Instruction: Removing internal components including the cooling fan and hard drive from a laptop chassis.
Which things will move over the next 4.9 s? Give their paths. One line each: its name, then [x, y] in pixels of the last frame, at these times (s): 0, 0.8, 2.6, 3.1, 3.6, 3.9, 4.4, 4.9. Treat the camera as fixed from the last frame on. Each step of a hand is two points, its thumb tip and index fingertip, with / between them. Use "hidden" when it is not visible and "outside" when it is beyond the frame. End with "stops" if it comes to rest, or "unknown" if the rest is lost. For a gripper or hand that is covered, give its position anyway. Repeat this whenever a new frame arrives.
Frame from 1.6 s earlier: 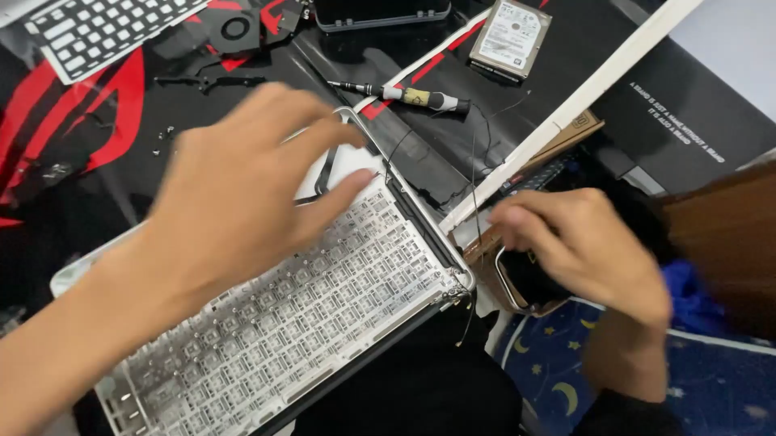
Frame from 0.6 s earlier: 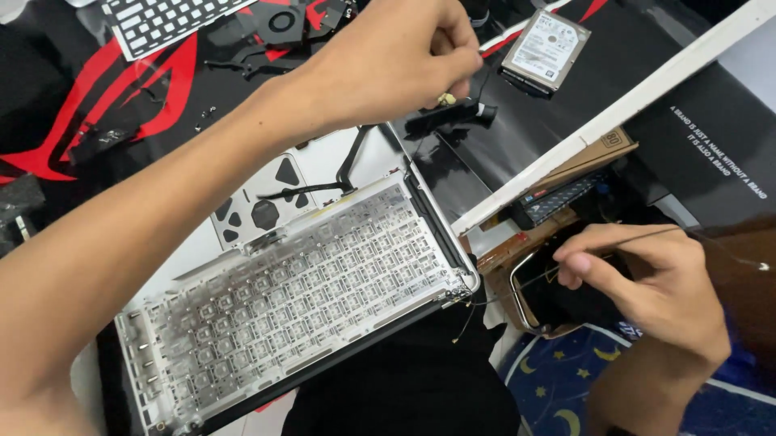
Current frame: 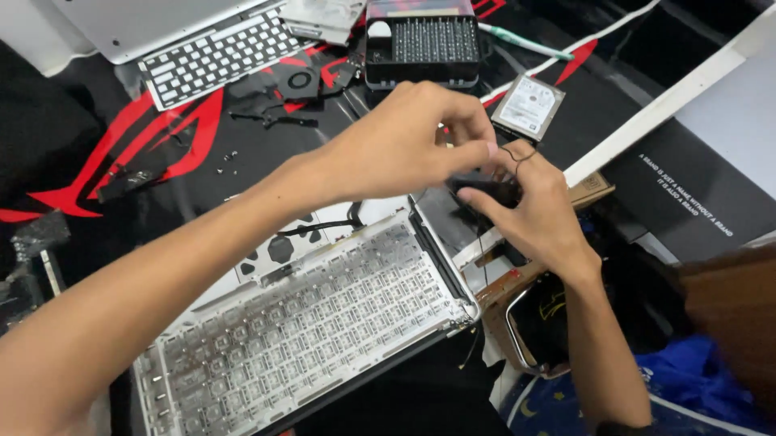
black cooling fan: [297, 81] [297, 81] [265, 56] [236, 125] [245, 222] [174, 202] [192, 200] [202, 191]
black speaker with thin wire: [487, 191] [533, 131] [435, 191] [428, 203] stops
precision screwdriver with yellow band: [446, 132] [419, 147] stops
left hand: [504, 156]/[491, 166] [375, 158]/[378, 131] [274, 79]/[253, 33] [256, 166]/[213, 82] [235, 264]/[102, 173] [6, 308]/outside [9, 310]/outside [26, 283]/[3, 263]
right hand: [462, 194]/[475, 166] [516, 131]/[544, 106] [448, 205]/[428, 188] [417, 193]/[404, 161] [310, 222]/[303, 170] [291, 186]/[299, 133] [303, 179]/[318, 183] [307, 179]/[326, 170]

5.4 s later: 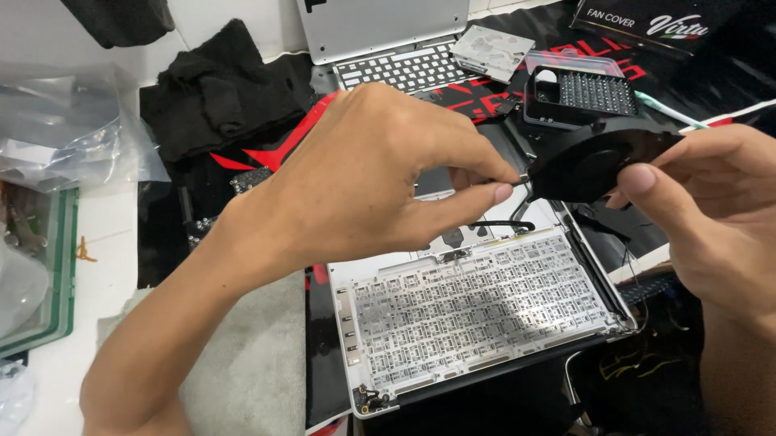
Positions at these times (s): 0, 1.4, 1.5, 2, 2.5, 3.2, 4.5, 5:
black cooling fan: [597, 159] [607, 218] [624, 230] [631, 245] [619, 264] [631, 275] [629, 283] [624, 286]
left hand: [506, 189]/[510, 197] [576, 262]/[598, 201] [589, 265]/[603, 229] [608, 271]/[615, 240] [601, 308]/[629, 254] [596, 323]/[644, 270] [608, 328]/[635, 287] [600, 338]/[623, 295]
right hand: [622, 166]/[649, 161] [615, 221]/[612, 196] [626, 227]/[619, 208] [681, 223]/[649, 225] [644, 274]/[658, 256] [627, 290]/[672, 265] [642, 315]/[678, 282] [623, 322]/[672, 289]

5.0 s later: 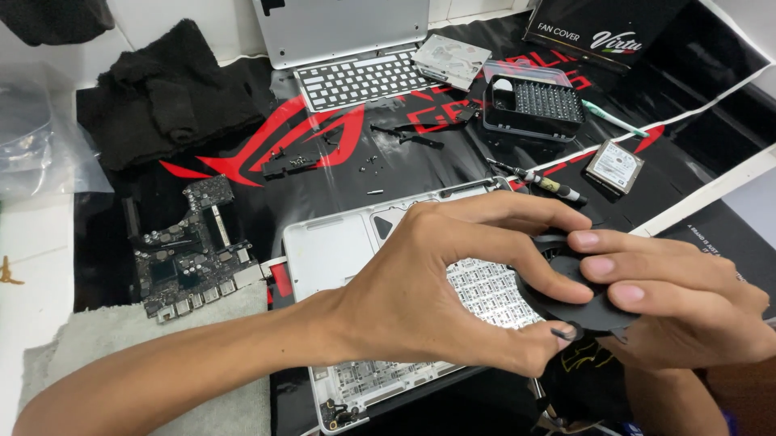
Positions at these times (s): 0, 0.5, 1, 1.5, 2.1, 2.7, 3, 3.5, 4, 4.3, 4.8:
black cooling fan: [580, 287] [580, 288] [577, 283] [569, 262] [548, 286] [568, 259] [574, 276] [565, 301] [550, 323] [589, 297] [542, 281]
left hand: [560, 340]/[579, 297] [559, 350]/[580, 299] [561, 329]/[583, 294] [550, 295]/[575, 249] [543, 299]/[498, 300] [547, 293]/[512, 294] [552, 306]/[509, 299] [526, 346]/[584, 259] [556, 345]/[581, 284] [519, 292]/[580, 271] [555, 315]/[549, 230]
right hand: [580, 320]/[622, 287] [604, 315]/[626, 287] [586, 312]/[620, 280] [593, 273]/[662, 235] [565, 297]/[591, 271] [593, 259]/[616, 217] [596, 275]/[613, 237] [579, 299]/[640, 281] [559, 323]/[647, 303] [554, 310]/[649, 277] [580, 277]/[632, 286]

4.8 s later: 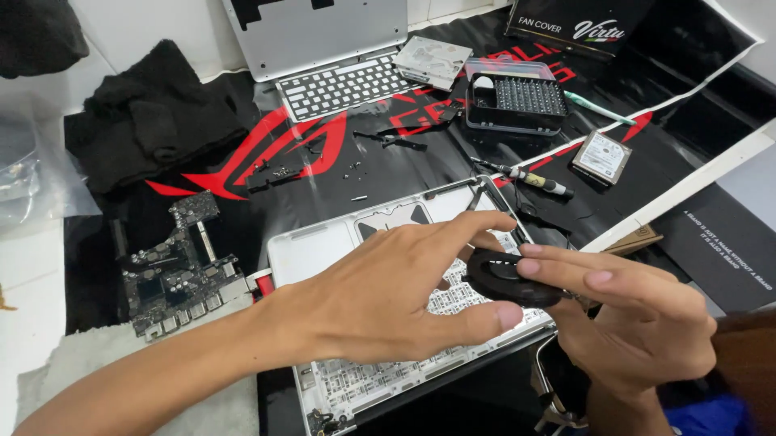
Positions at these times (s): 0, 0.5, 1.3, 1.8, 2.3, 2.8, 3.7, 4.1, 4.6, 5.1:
black cooling fan: [512, 279] [499, 285] [492, 276] [518, 302] [501, 322] [504, 335] [510, 345] [510, 344] [521, 308] [525, 311]
left hand: [513, 314]/[516, 227] [501, 330]/[520, 243] [504, 323]/[502, 246] [494, 367]/[493, 257] [518, 339]/[521, 285] [524, 346]/[523, 302] [511, 350]/[523, 300] [512, 345]/[529, 297] [521, 338]/[513, 316] [509, 334]/[503, 326]
right hand: [555, 272]/[600, 279] [543, 287]/[565, 308] [502, 327]/[508, 241] [518, 353]/[528, 253] [540, 341]/[491, 324] [559, 348]/[510, 310] [548, 347]/[512, 290] [545, 345]/[513, 273] [535, 351]/[532, 273] [528, 351]/[538, 277]

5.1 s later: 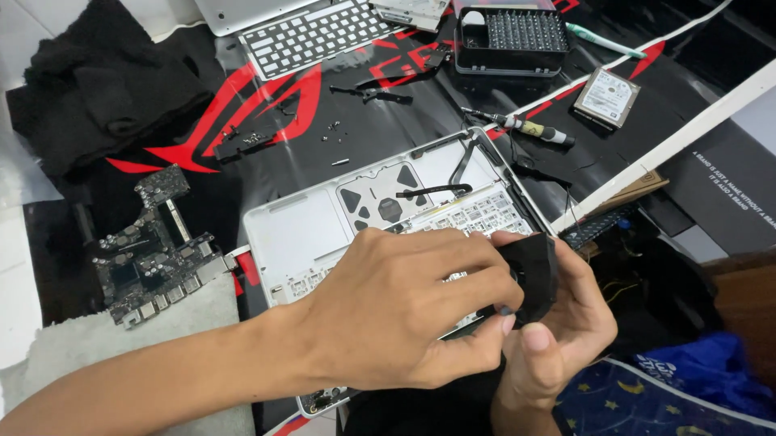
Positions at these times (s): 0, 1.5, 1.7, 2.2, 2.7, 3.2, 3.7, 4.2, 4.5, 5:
black cooling fan: [526, 281] [531, 282] [558, 290] [564, 283] [549, 293] [521, 309] [518, 294] [522, 295] [527, 292] [547, 280]
left hand: [508, 309]/[502, 301] [489, 314]/[499, 293] [419, 220]/[435, 181] [230, 76]/[220, 73] [219, 100]/[225, 95] [229, 111]/[237, 103] [200, 106]/[236, 109] [228, 122]/[223, 131] [223, 121]/[221, 126] [194, 97]/[186, 104]
right hand: [530, 324]/[541, 239] [531, 330]/[556, 243] [575, 342]/[585, 254] [585, 321]/[600, 238] [579, 322]/[585, 238] [556, 326]/[555, 237] [548, 317]/[558, 230] [549, 318]/[562, 228] [558, 318]/[571, 230] [576, 307]/[578, 230]

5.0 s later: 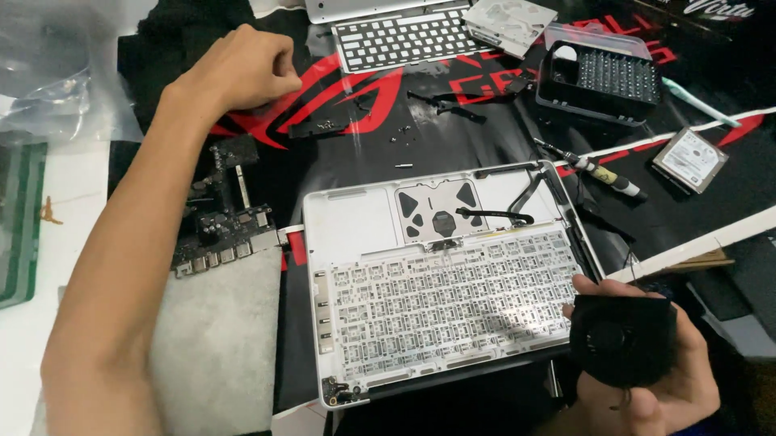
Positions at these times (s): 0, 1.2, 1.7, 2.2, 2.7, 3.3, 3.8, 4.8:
black cooling fan: [621, 340] [494, 122] [503, 128] stops
black module with flat ribbon cable: [517, 86] [517, 86] [506, 75] [544, 44] [592, 133] [547, 209] [552, 214] [556, 218]
right hand: [640, 376]/[647, 293] [488, 129]/[497, 95] [527, 66]/[510, 61] [574, 16]/outside [614, 158]/[635, 158] [626, 307]/[584, 265] [627, 328]/[571, 281] [576, 253]/[549, 227]

